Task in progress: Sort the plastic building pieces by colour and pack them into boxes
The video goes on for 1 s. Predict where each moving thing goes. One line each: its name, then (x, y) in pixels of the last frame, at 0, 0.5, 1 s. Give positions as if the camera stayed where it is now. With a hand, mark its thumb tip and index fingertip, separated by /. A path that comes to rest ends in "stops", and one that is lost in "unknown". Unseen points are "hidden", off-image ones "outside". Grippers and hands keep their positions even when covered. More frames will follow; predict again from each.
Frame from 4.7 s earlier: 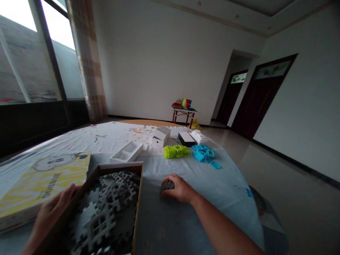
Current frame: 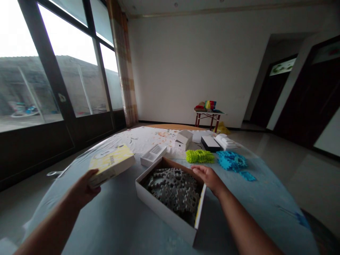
yellow and white box lid: (110, 163) (157, 150) (181, 162)
left hand: (101, 170)/(102, 172) (148, 165)/(151, 162) (141, 166)/(152, 171)
right hand: (193, 169)/(191, 168) (192, 162)/(188, 156) (212, 154)/(201, 151)

